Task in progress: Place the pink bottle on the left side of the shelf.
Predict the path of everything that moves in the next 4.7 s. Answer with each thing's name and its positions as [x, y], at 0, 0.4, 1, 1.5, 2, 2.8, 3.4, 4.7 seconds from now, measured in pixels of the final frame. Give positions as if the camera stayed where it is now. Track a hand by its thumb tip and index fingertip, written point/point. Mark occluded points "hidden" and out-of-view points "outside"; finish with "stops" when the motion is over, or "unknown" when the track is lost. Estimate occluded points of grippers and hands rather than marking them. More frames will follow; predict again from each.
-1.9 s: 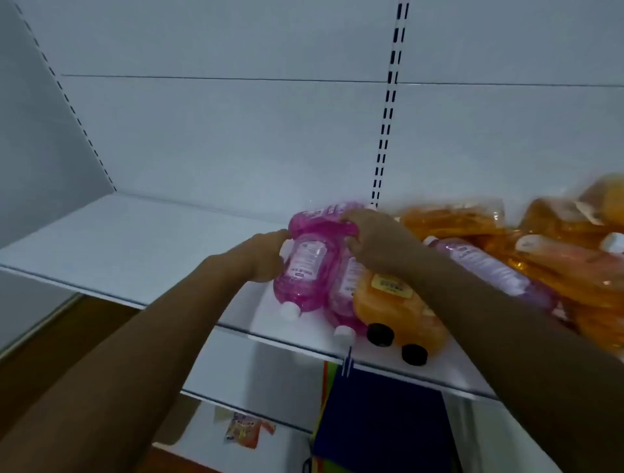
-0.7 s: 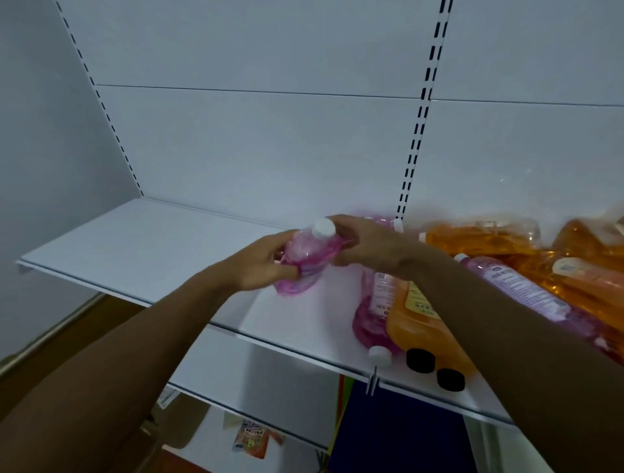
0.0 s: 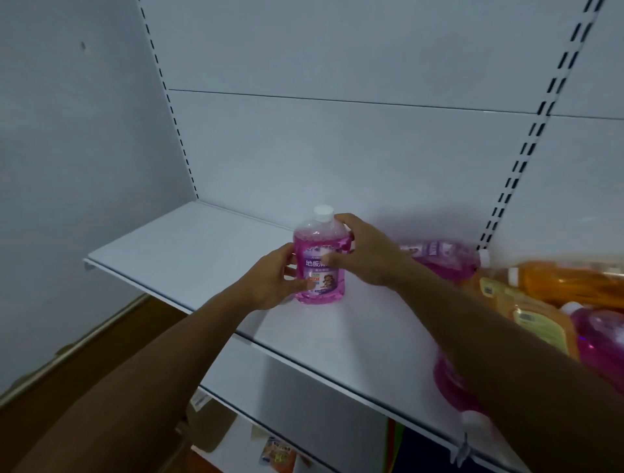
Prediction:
pink bottle with white cap: [321, 258] [221, 212] [186, 189] [183, 184] [183, 184] [183, 184] [183, 184] hidden
pink bottle with white cap: [441, 258] [441, 258] [441, 258] [441, 258] [432, 261] [282, 223] [161, 209] hidden
left hand: [318, 279]/[314, 250] [226, 230]/[223, 211] [190, 213]/[173, 193] [332, 236]/[335, 215] [422, 285]/[418, 235] [288, 252]/[260, 214] [178, 228]/[145, 211] [489, 354]/[493, 312]
right hand: [321, 256]/[327, 222] [227, 217]/[235, 190] [190, 202]/[216, 167] [340, 226]/[347, 212] [466, 251]/[483, 261] [277, 193]/[294, 187] [138, 186]/[152, 171] [475, 253]/[489, 243]

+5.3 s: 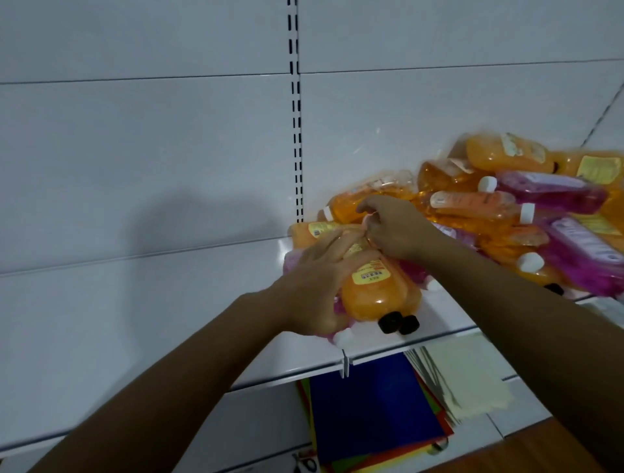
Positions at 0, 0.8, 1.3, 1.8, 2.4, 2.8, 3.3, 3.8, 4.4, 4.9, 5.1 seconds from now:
orange bottle with black cap: [372, 281] [352, 193] [345, 187] [550, 186] outside outside outside outside outside stops
left hand: [363, 323]/[376, 248] [331, 124]/[328, 146] [333, 109]/[333, 131] [546, 106]/[530, 116] outside outside outside outside outside outside outside
right hand: [366, 214]/[355, 205] [362, 214]/[354, 200] [352, 214]/[356, 205] [533, 218]/[528, 208] outside outside outside outside outside outside outside

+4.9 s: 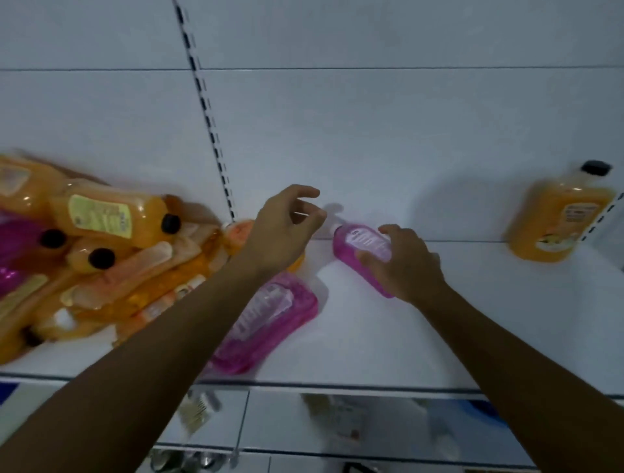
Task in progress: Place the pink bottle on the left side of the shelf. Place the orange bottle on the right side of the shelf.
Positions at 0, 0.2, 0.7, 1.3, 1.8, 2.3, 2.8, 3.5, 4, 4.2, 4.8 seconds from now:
pink bottle with white cap: [366, 254] [361, 250] [385, 229] [269, 218] outside outside outside outside outside stops
left hand: [322, 211]/[320, 194] [297, 229]/[295, 214] [350, 204]/[348, 213] [232, 177]/[243, 174] outside outside outside outside outside outside outside
right hand: [356, 251]/[380, 230] [348, 275]/[372, 236] [405, 225]/[383, 226] [281, 230]/[274, 212] outside outside outside outside outside outside outside

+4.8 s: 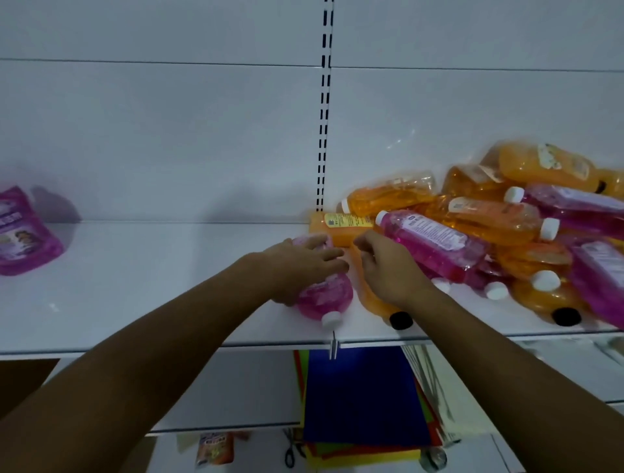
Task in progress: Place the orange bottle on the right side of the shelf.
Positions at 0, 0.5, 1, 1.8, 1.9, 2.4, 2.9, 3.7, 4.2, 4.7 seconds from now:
pink bottle with white cap: [323, 288] [319, 228] [340, 232] outside outside [2, 239] hidden hidden hidden hidden
orange bottle with black cap: [375, 293] [375, 293] [375, 293] [375, 293] [375, 293] [375, 293] [375, 293] [355, 273] [333, 250] [319, 238]
left hand: [295, 302]/[346, 262] [321, 225]/[332, 213] [332, 218]/[326, 202] [3, 237]/outside [6, 242]/outside [128, 239]/[99, 222] [358, 286]/[376, 242] [349, 302]/[359, 249] [320, 227]/[323, 217] [297, 203]/[307, 205]
right hand: [362, 248]/[352, 240] [317, 276]/[319, 230] [320, 267]/[333, 231] [28, 270]/[37, 230] [22, 271]/[37, 230] [158, 260]/[175, 231] [388, 257]/[379, 248] [364, 278]/[374, 249] [351, 263]/[352, 229] [333, 282]/[332, 251]

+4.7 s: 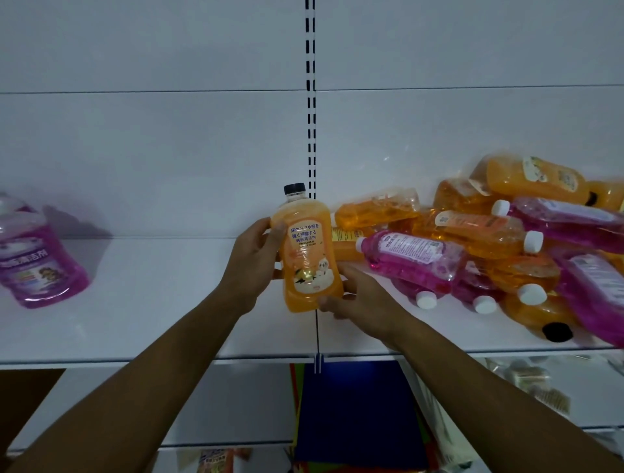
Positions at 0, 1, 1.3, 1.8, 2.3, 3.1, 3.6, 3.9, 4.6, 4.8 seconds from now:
orange bottle with black cap: [306, 252] [502, 245] outside outside outside outside stops
left hand: [280, 218]/[290, 221] [504, 189]/[519, 202] outside outside outside outside outside outside outside outside
right hand: [316, 295]/[317, 265] [514, 293]/[532, 257] outside outside outside outside outside outside outside outside

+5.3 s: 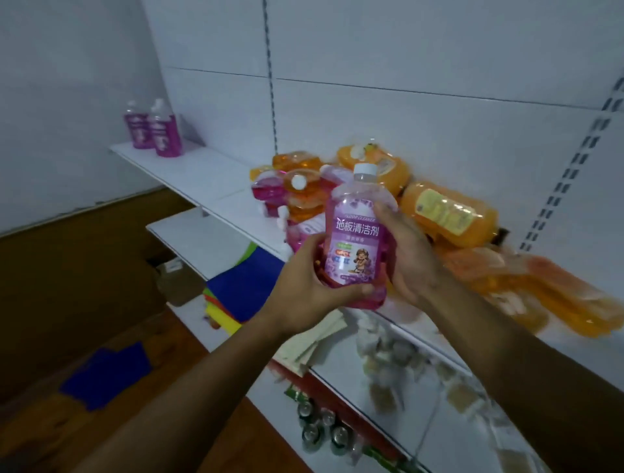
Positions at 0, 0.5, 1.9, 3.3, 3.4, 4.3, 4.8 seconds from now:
pink bottle with white cap: [358, 240] [153, 196] [177, 128] hidden hidden [171, 121] [171, 121]
pink bottle with white cap: [270, 185] [270, 185] hidden [253, 175] [254, 176] [183, 134] [160, 130]
left hand: [375, 288]/[343, 236] [165, 221]/[150, 197] [189, 147]/[185, 135] [263, 172]/[275, 170] [261, 174]/[273, 170] [192, 135]/[197, 130] [167, 136]/[160, 124]
right hand: [370, 204]/[354, 202] [162, 171]/[167, 170] [181, 129]/[196, 123] [250, 185]/[274, 169] [253, 189]/[277, 167] [194, 146]/[198, 142] [171, 145]/[179, 140]

